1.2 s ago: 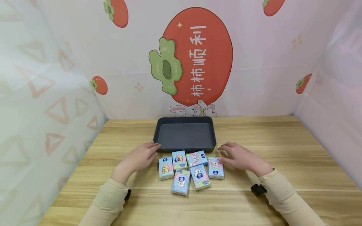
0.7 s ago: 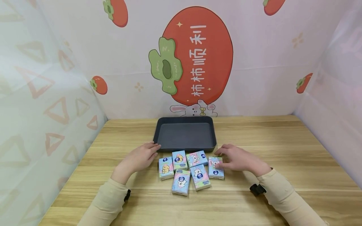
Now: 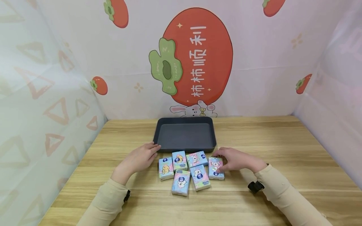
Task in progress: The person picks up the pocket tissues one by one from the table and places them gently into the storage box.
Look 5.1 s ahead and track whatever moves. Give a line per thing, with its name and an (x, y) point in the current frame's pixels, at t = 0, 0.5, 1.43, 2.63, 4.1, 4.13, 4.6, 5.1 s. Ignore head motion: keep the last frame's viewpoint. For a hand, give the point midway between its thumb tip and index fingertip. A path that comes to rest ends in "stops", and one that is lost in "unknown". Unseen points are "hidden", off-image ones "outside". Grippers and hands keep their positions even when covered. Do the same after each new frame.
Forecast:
blue tissue pack with pink rabbit: (216, 168) (217, 168) (217, 166) (219, 164) (205, 138) (205, 138) (199, 134) (194, 131)
right hand: (212, 166) (213, 165) (214, 160) (217, 157) (208, 133) (208, 132) (202, 129) (197, 127)

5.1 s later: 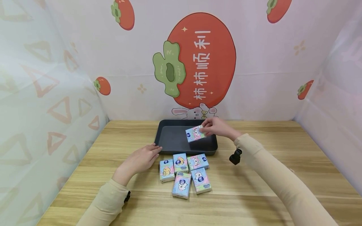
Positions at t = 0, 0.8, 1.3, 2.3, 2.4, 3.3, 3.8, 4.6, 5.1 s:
blue tissue pack with pink rabbit: (196, 134) (189, 132) (185, 130) (180, 130) (180, 130) (176, 129) (174, 129) (171, 128) (170, 129)
right hand: (199, 130) (190, 128) (187, 127) (183, 128) (183, 128) (181, 127) (178, 128) (175, 128) (174, 129)

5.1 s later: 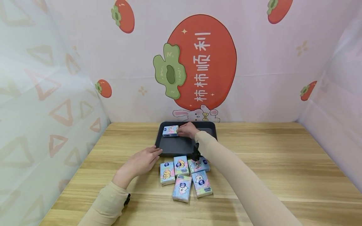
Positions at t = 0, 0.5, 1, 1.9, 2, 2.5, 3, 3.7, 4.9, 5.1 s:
right hand: (175, 131) (174, 131) (174, 132) (180, 132) (180, 133) (182, 138) (187, 145) (190, 158) (201, 177) (201, 179)

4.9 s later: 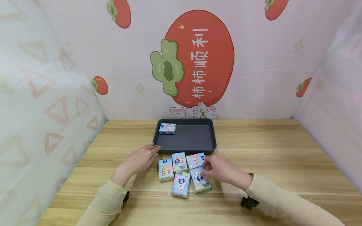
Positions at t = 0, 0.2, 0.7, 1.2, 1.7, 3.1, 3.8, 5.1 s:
blue tissue pack with white cartoon animal: (200, 180) (200, 180) (200, 179) (201, 179) (200, 180) (201, 181) (204, 177) (204, 161)
right hand: (199, 173) (200, 175) (201, 180) (201, 179) (201, 182) (202, 180) (206, 177) (205, 161)

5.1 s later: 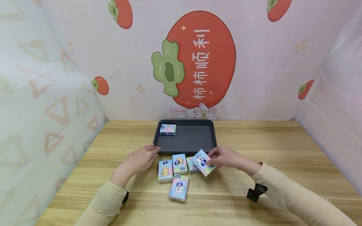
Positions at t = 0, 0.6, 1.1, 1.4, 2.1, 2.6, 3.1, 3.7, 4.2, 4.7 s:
blue tissue pack with white cartoon animal: (204, 163) (202, 152) (200, 144) (199, 141) (197, 135) (195, 134) (192, 133) (191, 132) (189, 132) (187, 131)
right hand: (205, 162) (203, 152) (201, 143) (200, 139) (197, 134) (195, 132) (192, 131) (192, 129) (190, 129) (190, 127)

